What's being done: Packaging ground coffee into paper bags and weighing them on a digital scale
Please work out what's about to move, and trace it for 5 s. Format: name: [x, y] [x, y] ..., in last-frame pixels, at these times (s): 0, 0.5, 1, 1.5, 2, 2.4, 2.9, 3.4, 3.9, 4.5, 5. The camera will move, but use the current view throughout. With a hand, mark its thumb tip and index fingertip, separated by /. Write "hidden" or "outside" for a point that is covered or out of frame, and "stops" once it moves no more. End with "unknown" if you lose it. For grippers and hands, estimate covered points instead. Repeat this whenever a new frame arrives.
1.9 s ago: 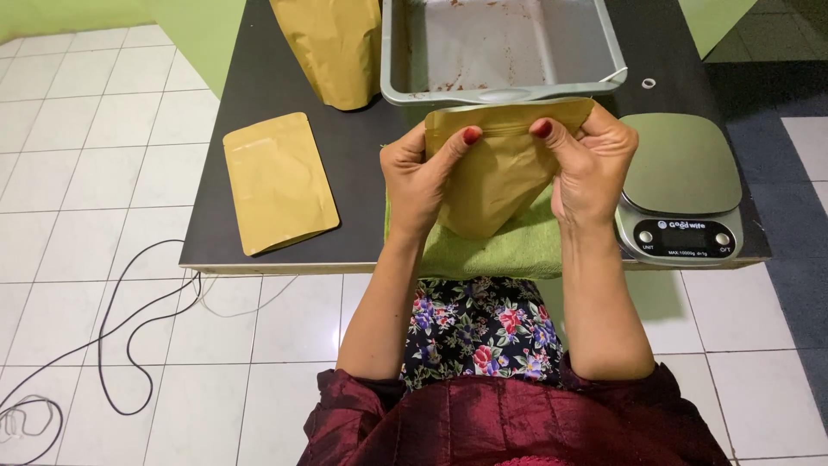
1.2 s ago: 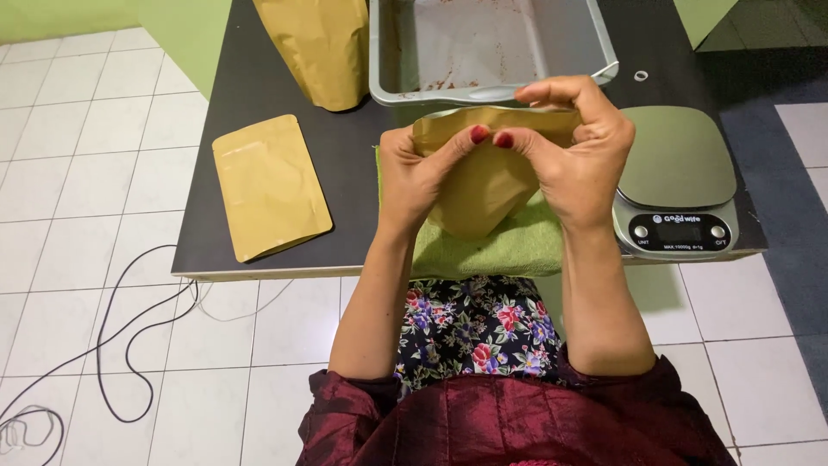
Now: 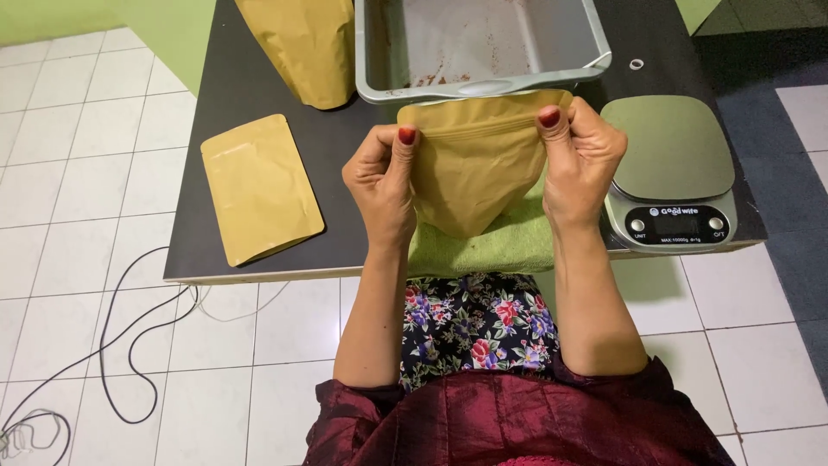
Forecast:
kraft paper pouch: [476, 162] [483, 161] [481, 166] [483, 158] [467, 150] [318, 103] [308, 31] [322, 35] stops
left hand: [409, 128]/[421, 147] [429, 200]/[431, 200] [427, 203]/[434, 202] [431, 200]/[437, 203] [411, 200]/[419, 195] [289, 167]/[293, 163] [292, 98]/[293, 92] [272, 105]/[251, 81] [232, 60]/[276, 54] outside outside
right hand: [547, 104]/[536, 137] [523, 191]/[518, 198] [517, 197]/[512, 192] [514, 205]/[505, 198] [501, 208]/[501, 195] [503, 202]/[497, 192] [507, 201]/[500, 194] [507, 201]/[499, 195] [507, 203]/[499, 195] [506, 218]/[498, 203] [502, 215]/[495, 204]

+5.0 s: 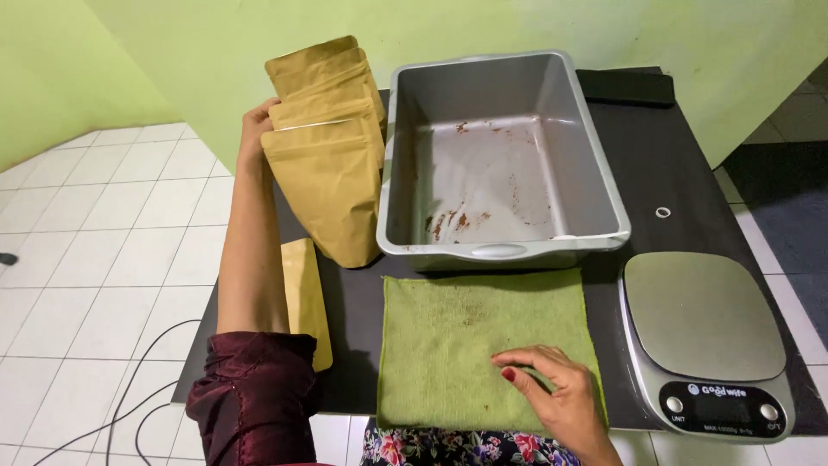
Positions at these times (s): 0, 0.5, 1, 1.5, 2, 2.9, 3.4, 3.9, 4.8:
kraft paper pouch: [312, 65] [258, 71] [46, 205] [168, 246] [205, 203] [177, 226] [167, 246] [135, 258] [192, 321]
left hand: [290, 111]/[293, 101] [253, 118]/[253, 112] [20, 226]/[29, 220] [134, 248]/[135, 251] [199, 219]/[194, 207] [200, 226]/[199, 216] [189, 249]/[170, 254] [124, 306]/[184, 276] [162, 287]/[200, 247]
right hand: [506, 377]/[499, 363] [508, 374]/[502, 360] [512, 379]/[506, 365] [494, 375]/[483, 364] [264, 233]/[265, 233] [183, 166]/[168, 168] [148, 163]/[129, 174] unknown

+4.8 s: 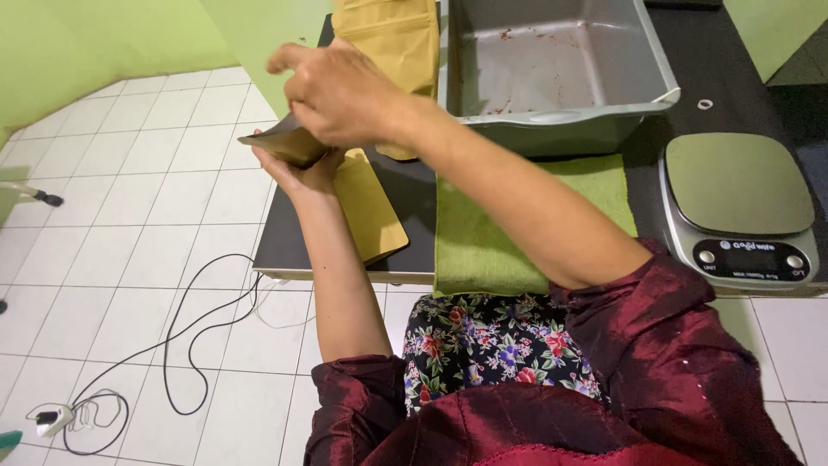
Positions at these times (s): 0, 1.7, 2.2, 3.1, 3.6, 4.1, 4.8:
kraft paper pouch: [292, 140] [432, 6] outside outside [443, 43] [320, 216] [316, 195]
left hand: [252, 138]/[279, 114] outside/[346, 17] outside outside [379, 80]/[380, 23] [333, 256]/[299, 218] [361, 256]/[345, 223]

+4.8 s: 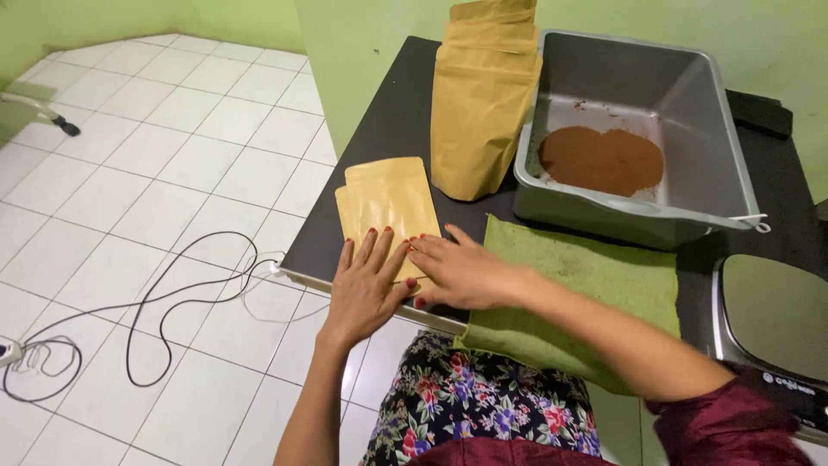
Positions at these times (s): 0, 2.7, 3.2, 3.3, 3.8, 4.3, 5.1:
kraft paper pouch: [492, 16] [532, 178] [487, 238] [476, 230] [494, 200] [548, 109] [641, 100]
left hand: [416, 284]/[407, 246] [471, 261]/[589, 255] [432, 201]/[463, 186] [436, 200]/[459, 194] [451, 182]/[468, 175] [538, 84]/[531, 83] [619, 52]/[608, 33]
right hand: [417, 299]/[408, 246] [615, 96]/[619, 107] [556, 280]/[565, 279] [555, 271]/[562, 279] [581, 184]/[569, 189] [669, 97]/[668, 82] [688, 120]/[677, 107]

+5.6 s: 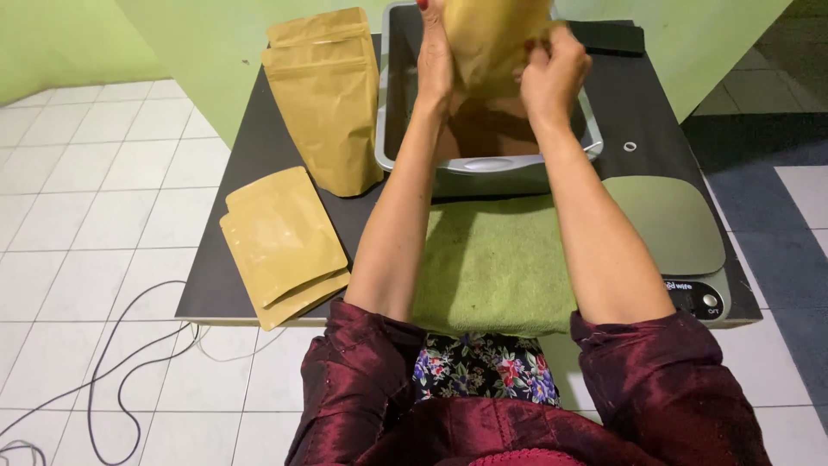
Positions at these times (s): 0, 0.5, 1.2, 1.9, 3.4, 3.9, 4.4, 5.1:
kraft paper pouch: [494, 39] [465, 82] [266, 234] [264, 239] [277, 240] stops
kraft paper pouch: [318, 27] [318, 27] hidden hidden hidden hidden [380, 45] [455, 30]
left hand: [427, 10]/outside [424, 123]/[419, 72] [260, 302]/[254, 267] [272, 238]/[253, 215] [324, 229]/[293, 191] [315, 199]/[315, 184] [310, 31]/[389, 23] outside/[346, 19]
right hand: [540, 50]/[532, 43] [509, 55]/[503, 43] [300, 271]/[263, 257] [305, 334]/[288, 269] unknown

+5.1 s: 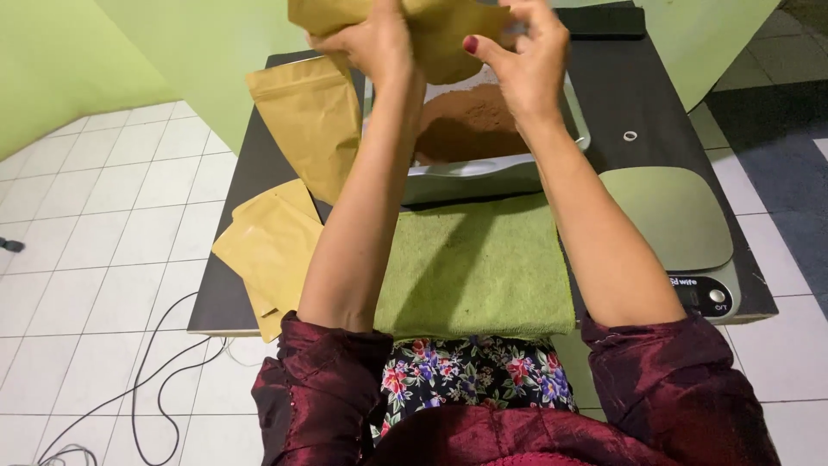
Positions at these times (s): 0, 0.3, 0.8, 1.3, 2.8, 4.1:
kraft paper pouch: [420, 26] [467, 39] [471, 42] [448, 38] [425, 46] [473, 35]
left hand: outside/[313, 27] outside [430, 4]/outside [424, 26]/[413, 12] [380, 13]/[405, 8] [399, 18]/outside
right hand: [463, 43]/outside [484, 51]/[482, 37] [496, 44]/[492, 52] [501, 36]/[507, 20] [506, 42]/[496, 49] [507, 48]/[503, 67]

